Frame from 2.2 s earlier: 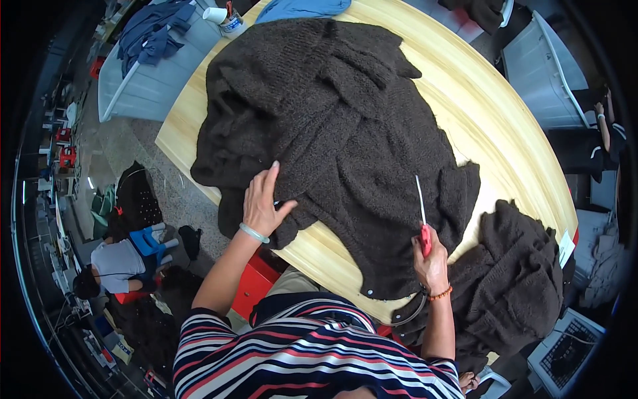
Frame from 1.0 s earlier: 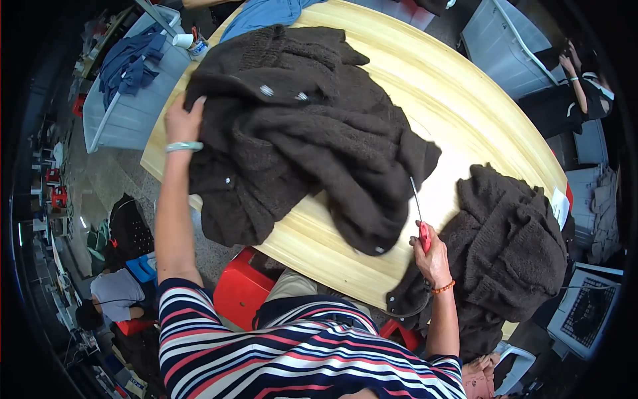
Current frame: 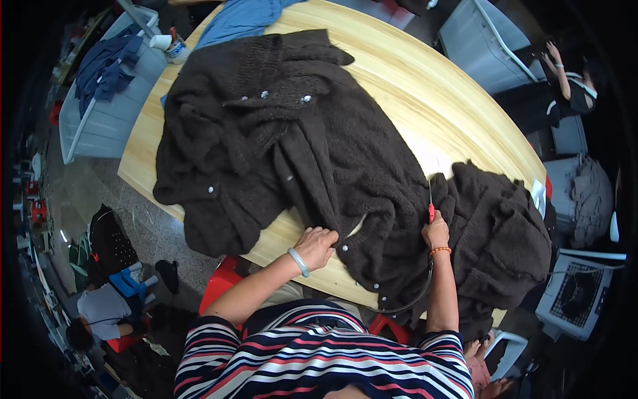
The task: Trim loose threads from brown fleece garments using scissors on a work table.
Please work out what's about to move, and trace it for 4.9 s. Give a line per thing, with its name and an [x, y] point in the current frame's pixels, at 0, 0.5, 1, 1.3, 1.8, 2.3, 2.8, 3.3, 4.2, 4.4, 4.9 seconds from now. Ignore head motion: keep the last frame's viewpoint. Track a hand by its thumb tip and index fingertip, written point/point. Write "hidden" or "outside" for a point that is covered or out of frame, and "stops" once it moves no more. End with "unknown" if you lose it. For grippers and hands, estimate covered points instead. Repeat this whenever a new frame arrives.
red-handled tool with metal tip: [432, 208] [331, 168] [463, 196] [459, 216] [409, 236] [398, 258] [364, 292] [369, 271] [359, 260] [360, 248] [356, 241]
brown fleece buttoned cardigan: [364, 185] [362, 203] [387, 207] [382, 208] [378, 200] [371, 199] stops
left hand: [331, 247]/[331, 242] [336, 282]/[343, 276] [358, 266]/[359, 261] [335, 230]/[317, 210] [345, 234]/[342, 217] [310, 245]/[313, 232] [326, 246]/[324, 246] [317, 218]/[320, 212] [314, 212]/[315, 203] [317, 199]/[317, 193] [323, 212]/[324, 207]
right hand: [427, 221]/[432, 210] [325, 194]/[345, 162] [449, 202]/[457, 196] [449, 221]/[458, 212] [404, 246]/[410, 228] [395, 270]/[398, 249] [373, 299]/[373, 285] [372, 284]/[372, 267] [363, 273]/[363, 258] [364, 262]/[366, 248] [361, 257]/[363, 245]

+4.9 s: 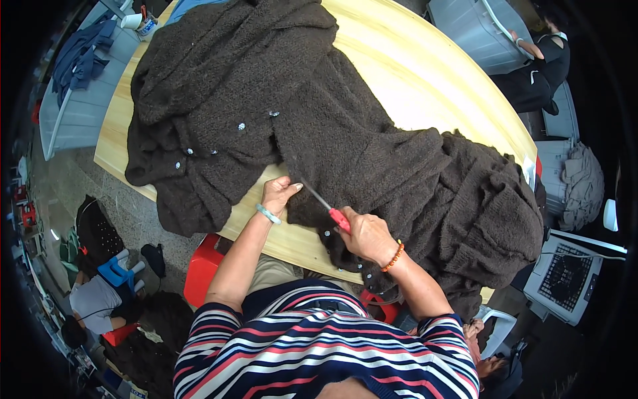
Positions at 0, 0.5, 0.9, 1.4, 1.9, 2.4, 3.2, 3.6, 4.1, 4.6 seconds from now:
red-handled tool with metal tip: [334, 213] [331, 206] [334, 205] [334, 220] [335, 218] [327, 197] [340, 206] [326, 212] [324, 216] [342, 221]
left hand: [300, 183]/[301, 178] [296, 162]/[298, 161] [297, 166]/[300, 161] [296, 180]/[299, 174] [293, 185]/[298, 175] [283, 158]/[284, 151] [280, 173]/[280, 168] [289, 181]/[291, 176] [289, 182]/[291, 178] [291, 192]/[292, 187]
right hand: [340, 230]/[342, 217] [338, 219]/[344, 205] [339, 220]/[345, 209] [340, 234]/[345, 221] [339, 237]/[342, 223] [335, 210]/[341, 202] [343, 220]/[348, 208] [333, 226]/[339, 216] [333, 227]/[338, 216] [347, 236]/[351, 224]

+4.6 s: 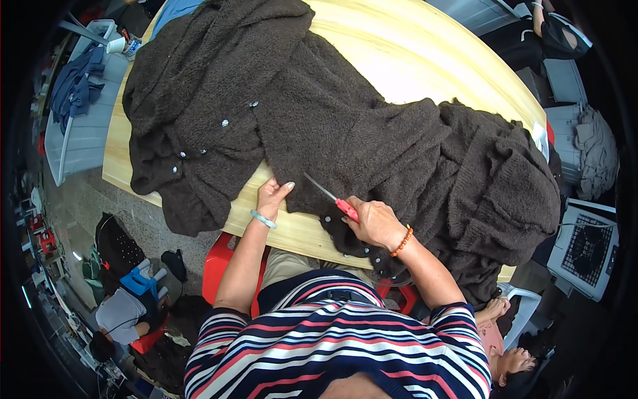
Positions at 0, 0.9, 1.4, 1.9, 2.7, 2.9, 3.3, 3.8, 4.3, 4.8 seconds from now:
red-handled tool with metal tip: [341, 204] [386, 212] [446, 214] [429, 209] [399, 201] [390, 194] [336, 178] [302, 162] [279, 160] [289, 163]
brown fleece buttoned cardigan: [349, 142] [363, 147] [425, 193] [459, 235] [372, 164] [380, 175] stops
brown fleece buttoned cardigan: [207, 140] [207, 140] [207, 140] [207, 140] [207, 140] [207, 140] [207, 140] [223, 122] [243, 117] [243, 109]
left hand: [289, 181]/[290, 176] [337, 226]/[343, 191] [429, 279]/[445, 254] [515, 279]/[539, 229] [371, 231]/[382, 206] [349, 221]/[350, 202] [262, 123]/[261, 99] [258, 112]/[261, 106] [258, 118]/[257, 112] [249, 124]/[250, 112]
right hand: [347, 220]/[351, 207] [385, 225]/[390, 214] [435, 223]/[441, 213] [422, 223]/[425, 206] [392, 212]/[398, 194] [382, 206]/[388, 189] [335, 193]/[340, 171] [304, 179]/[312, 164] [282, 178]/[292, 170] [290, 179]/[299, 170]

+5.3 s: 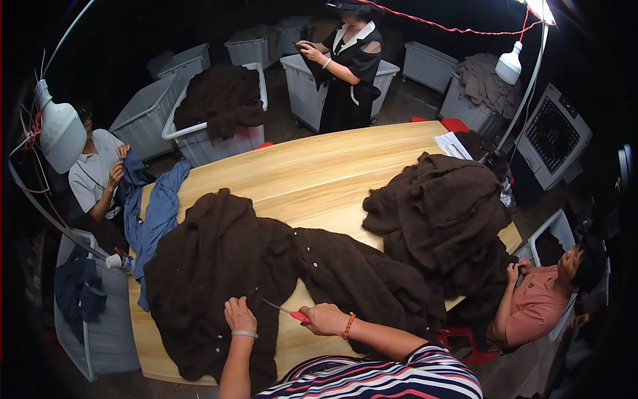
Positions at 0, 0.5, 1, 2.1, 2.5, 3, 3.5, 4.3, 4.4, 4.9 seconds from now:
red-handled tool with metal tip: [296, 315] [287, 328] [288, 320] [281, 328] [288, 322] [289, 330] [282, 345] [297, 324] [296, 323] [309, 323]
brown fleece buttoned cardigan: [239, 294] [240, 301] [238, 299] [236, 307] [236, 308] [232, 312] [232, 312] [233, 304] stops
left hand: [246, 305]/[244, 298] [248, 311]/[247, 305] [242, 308]/[240, 304] [241, 306]/[243, 301] [239, 307]/[240, 300] [235, 329]/[230, 319] [236, 326]/[233, 320] [239, 306]/[238, 305] [239, 306]/[238, 304] [242, 313]/[241, 312]
right hand: [302, 323]/[302, 313] [295, 336]/[296, 327] [296, 328]/[295, 317] [289, 333]/[289, 324] [295, 329]/[295, 321] [298, 336]/[295, 328] [291, 349]/[290, 342] [306, 331]/[302, 322] [306, 331]/[302, 322] [314, 330]/[312, 322]

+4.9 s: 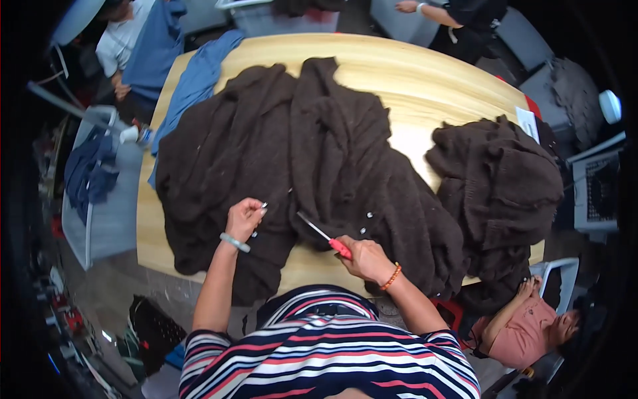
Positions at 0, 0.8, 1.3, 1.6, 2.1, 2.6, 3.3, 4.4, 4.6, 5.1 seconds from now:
red-handled tool with metal tip: [335, 244] [307, 256] [310, 254] [314, 256] [300, 263] [322, 258] [326, 256] [333, 252] [337, 248] [334, 240]
brown fleece buttoned cardigan: [257, 199] [248, 209] [246, 208] [248, 214] [249, 216] [247, 217] [236, 205] [248, 195] [241, 178] [222, 154]
left hand: [262, 211]/[261, 209] [242, 235]/[239, 227] [238, 229]/[228, 226] [246, 229]/[241, 227] [247, 234]/[244, 226] [252, 233]/[256, 234] [234, 224]/[233, 221] [266, 195]/[267, 196] [244, 182]/[248, 177] [211, 130]/[210, 136]
right hand: [338, 255]/[339, 244] [323, 264]/[326, 258] [320, 265]/[319, 252] [321, 266]/[318, 253] [311, 274]/[309, 262] [328, 268]/[323, 253] [330, 267]/[328, 252] [337, 263]/[336, 249] [340, 259]/[338, 246] [337, 254]/[335, 239]

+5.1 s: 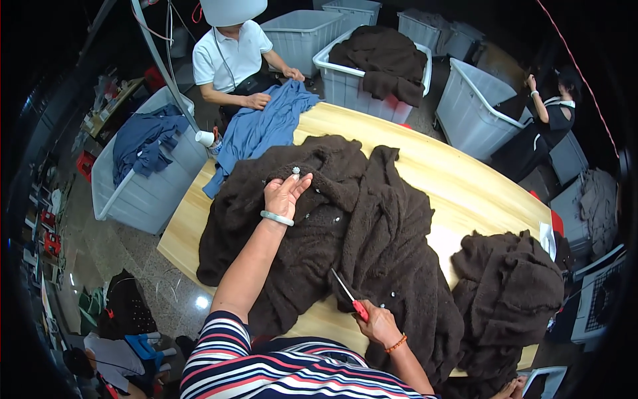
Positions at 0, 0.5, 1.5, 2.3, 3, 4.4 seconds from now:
red-handled tool with metal tip: [358, 305] [357, 307] [343, 308] [353, 293] [333, 296] [360, 276]
brown fleece buttoned cardigan: [297, 199] [301, 198] [296, 245] [307, 233] [303, 237] [317, 231]
left hand: [296, 175]/[294, 180] [295, 171]/[294, 172] [312, 275]/[307, 264] [311, 220]/[305, 204] [299, 244]/[298, 240] [323, 212]/[319, 199]
right hand: [356, 317]/[359, 304] [353, 318]/[359, 305] [343, 318]/[344, 305] [354, 305]/[357, 288] [336, 306]/[342, 294] [357, 287]/[362, 277]

